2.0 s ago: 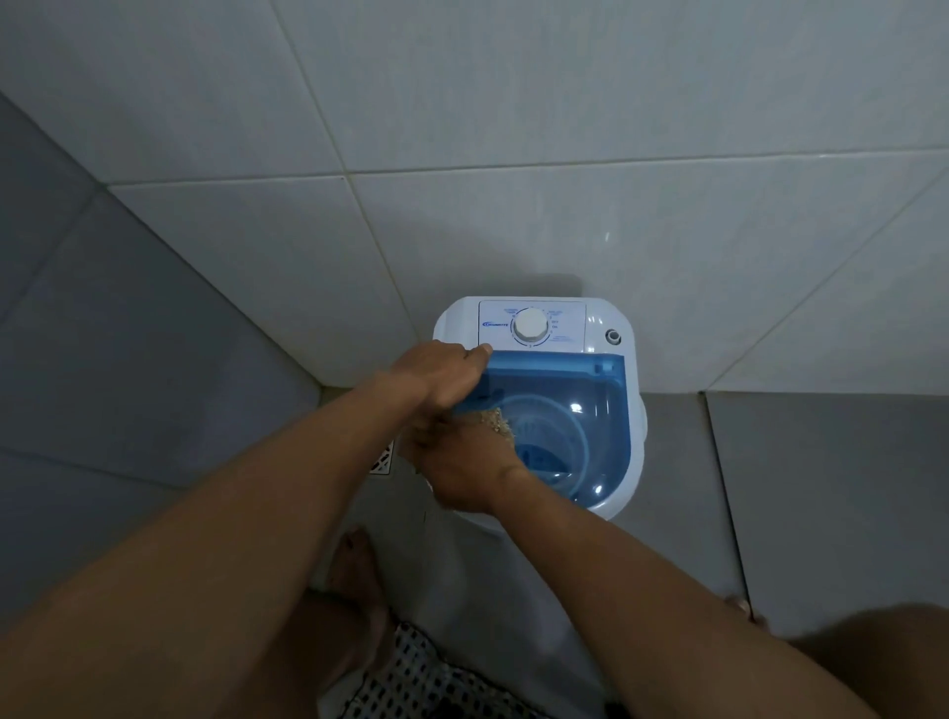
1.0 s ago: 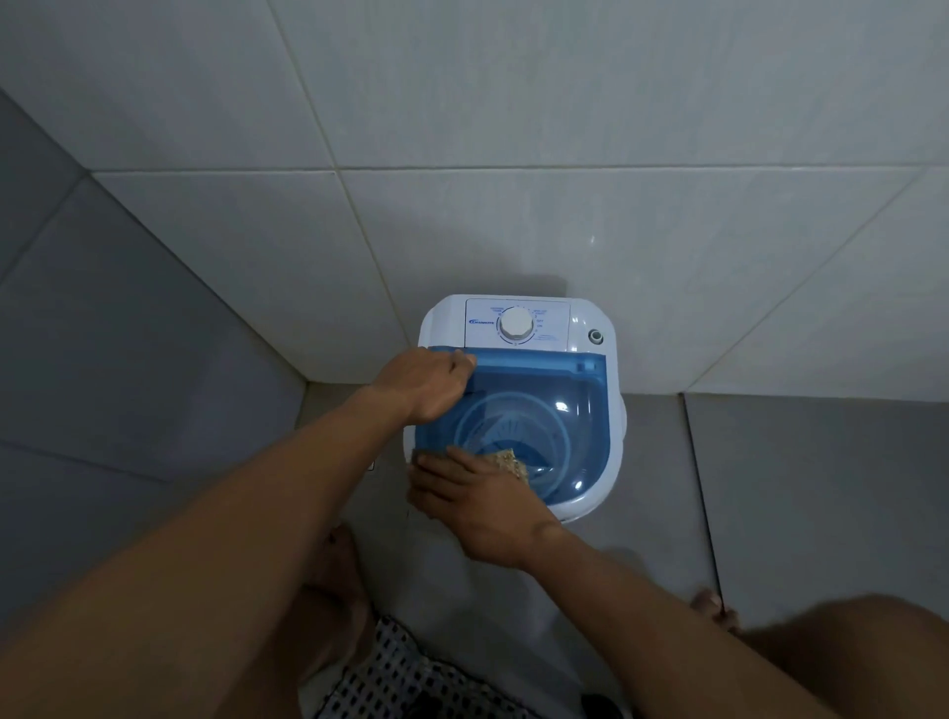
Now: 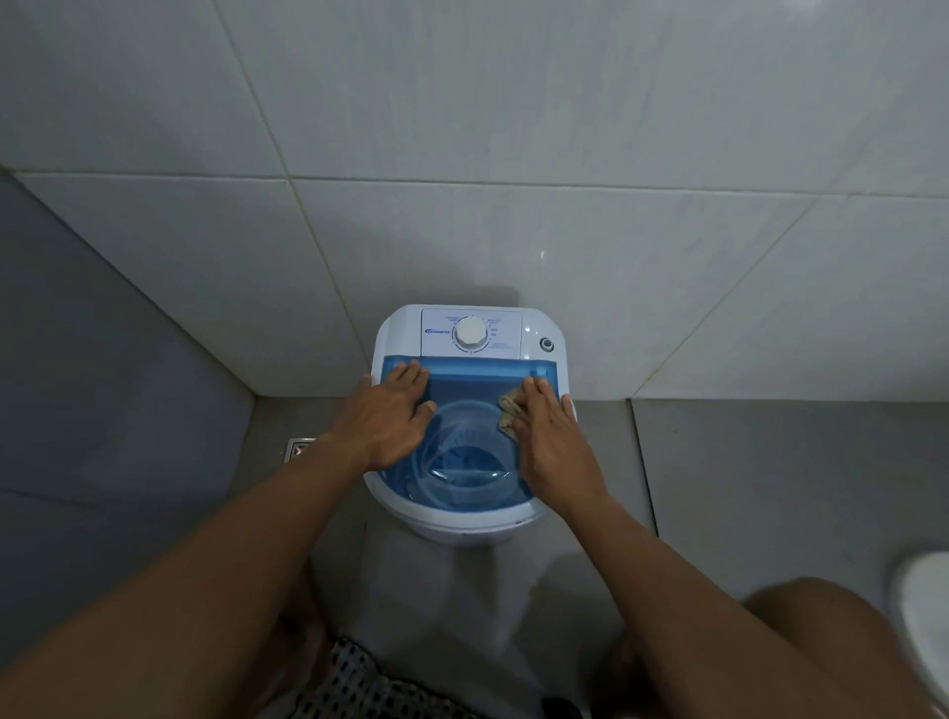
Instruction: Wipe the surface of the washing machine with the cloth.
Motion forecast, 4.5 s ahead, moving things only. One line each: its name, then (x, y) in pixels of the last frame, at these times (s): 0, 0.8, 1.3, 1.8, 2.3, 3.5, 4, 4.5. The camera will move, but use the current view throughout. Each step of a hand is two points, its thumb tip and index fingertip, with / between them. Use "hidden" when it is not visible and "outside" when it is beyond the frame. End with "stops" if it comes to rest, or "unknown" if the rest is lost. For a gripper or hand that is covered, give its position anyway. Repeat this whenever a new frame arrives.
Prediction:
beige woven cloth: (520, 414) (429, 400) (399, 390) (390, 382) (407, 388) hidden (438, 380) (477, 385)
left hand: (432, 400)/(423, 363) (426, 460)/(418, 431) (416, 465)/(418, 444) (420, 460)/(419, 430) (420, 461)/(419, 424) (421, 463)/(420, 432) (420, 461)/(420, 425) (424, 422)/(423, 398)
right hand: (525, 423)/(532, 374) (455, 421)/(415, 375) (373, 416)/(336, 398) (405, 393)/(361, 361) (412, 406)/(371, 372) (401, 357)/(367, 319) (431, 406)/(387, 363) (503, 412)/(465, 356)

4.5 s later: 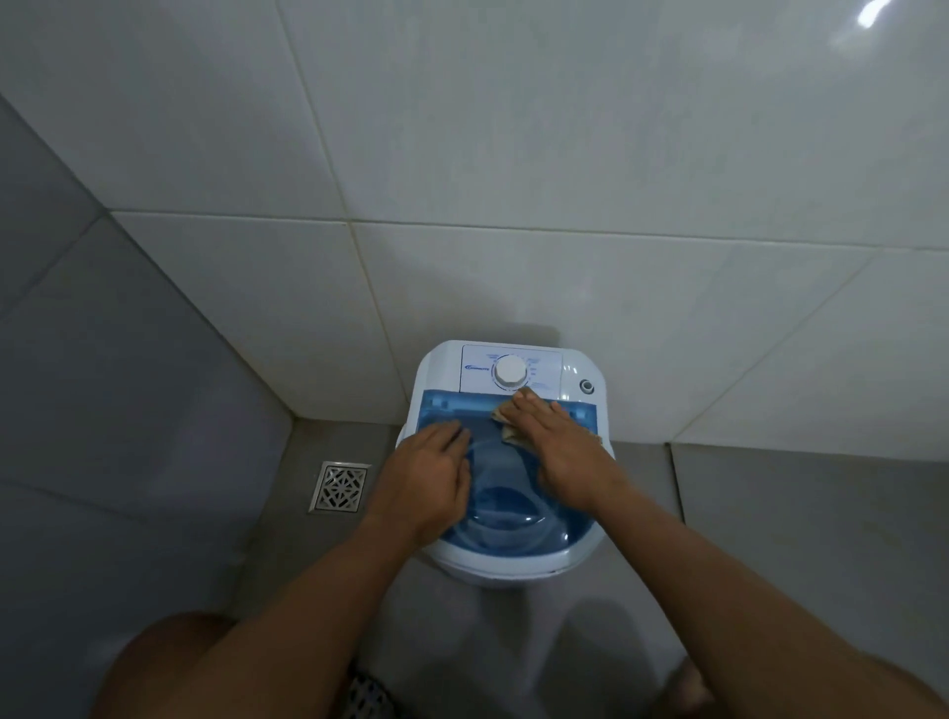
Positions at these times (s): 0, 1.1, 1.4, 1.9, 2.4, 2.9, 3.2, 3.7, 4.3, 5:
beige woven cloth: (517, 426) (522, 478) (484, 478) (480, 510) (535, 557) (565, 478) (573, 415) (581, 399) (553, 427) (526, 423)
left hand: (463, 460)/(462, 435) (483, 388)/(469, 411) (484, 383)/(473, 409) (474, 397)/(465, 414) (478, 438)/(475, 407) (479, 440)/(474, 404) (480, 440)/(474, 404) (478, 442)/(474, 405) (474, 437)/(474, 400) (461, 456)/(456, 424)
right hand: (542, 454)/(507, 396) (499, 500)/(475, 448) (422, 491)/(402, 457) (421, 548)/(396, 523) (510, 591)/(466, 544) (576, 508)/(568, 445) (575, 442)/(581, 384) (562, 404)/(545, 346) (529, 449)/(504, 401) (498, 436)/(484, 384)

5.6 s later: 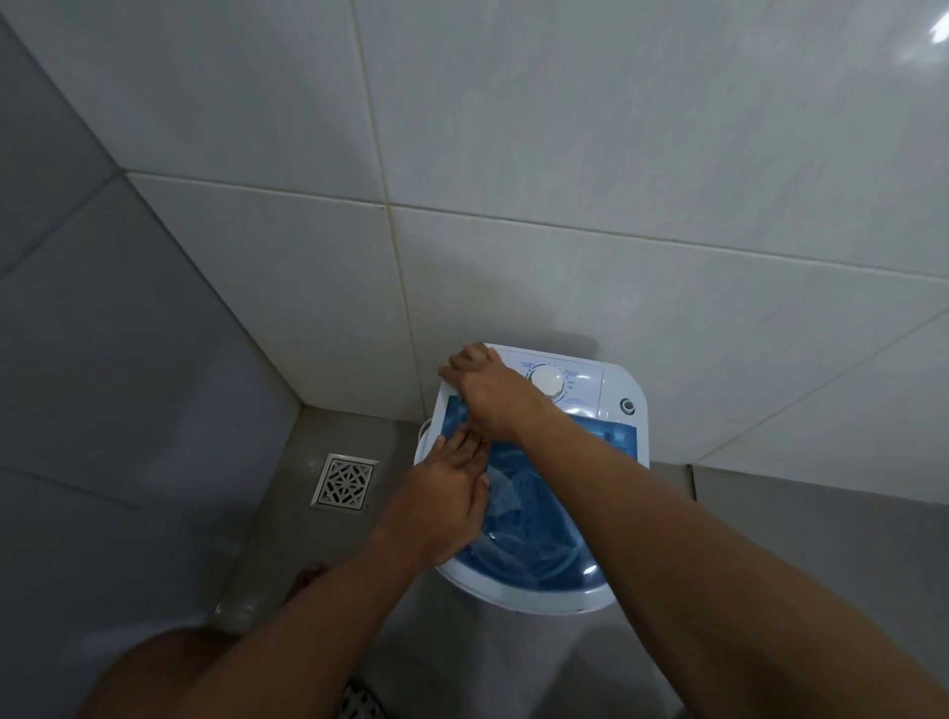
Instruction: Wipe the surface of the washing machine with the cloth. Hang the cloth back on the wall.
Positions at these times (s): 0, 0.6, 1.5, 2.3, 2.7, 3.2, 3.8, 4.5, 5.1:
beige woven cloth: (539, 428) (519, 414) (568, 459) (528, 566) (533, 576) (545, 570) (587, 535) hidden hidden
left hand: (484, 471)/(489, 429) (484, 470)/(481, 432) (489, 463)/(486, 430) (491, 440)/(483, 432) (490, 454)/(483, 428) (508, 486)/(518, 471) (557, 460)/(563, 472) unknown
right hand: (461, 414)/(444, 360) (525, 441)/(500, 389) (566, 503)/(568, 431) (464, 554)/(449, 491) (482, 603)/(438, 557) (562, 525)/(543, 500) (621, 502)/(617, 450) unknown

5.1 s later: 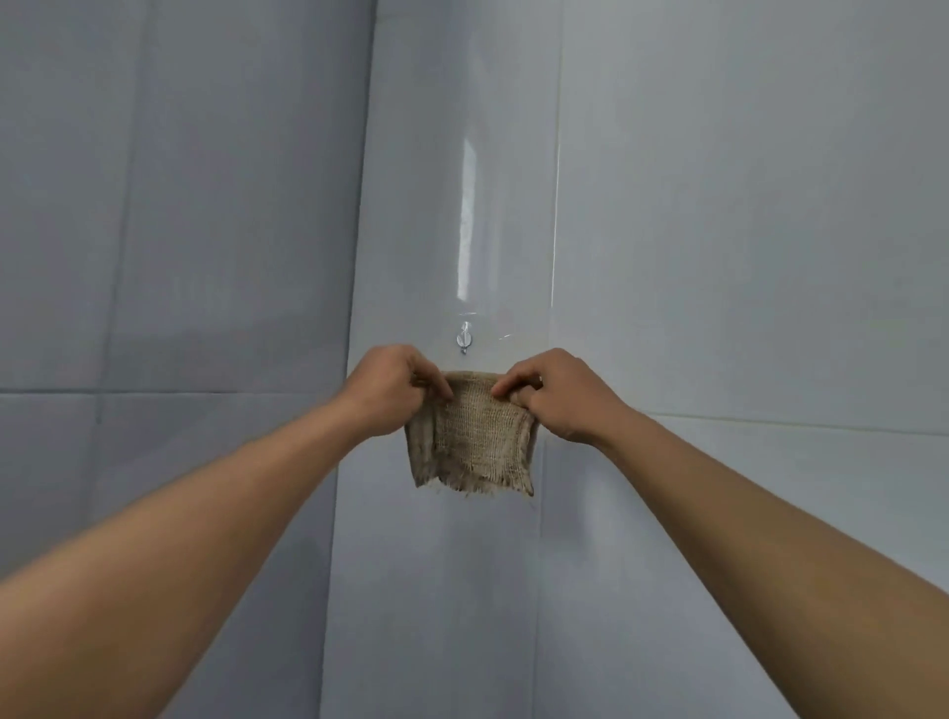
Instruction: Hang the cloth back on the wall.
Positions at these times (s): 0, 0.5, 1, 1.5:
beige woven cloth: (472, 433) (460, 373) (459, 392) (475, 386)
left hand: (409, 387)/(450, 395) (431, 338)/(440, 334) (434, 376)/(452, 373) (455, 378)/(452, 348)
right hand: (517, 394)/(489, 396) (490, 349)/(468, 341) (497, 383)/(473, 360) (510, 397)/(510, 355)

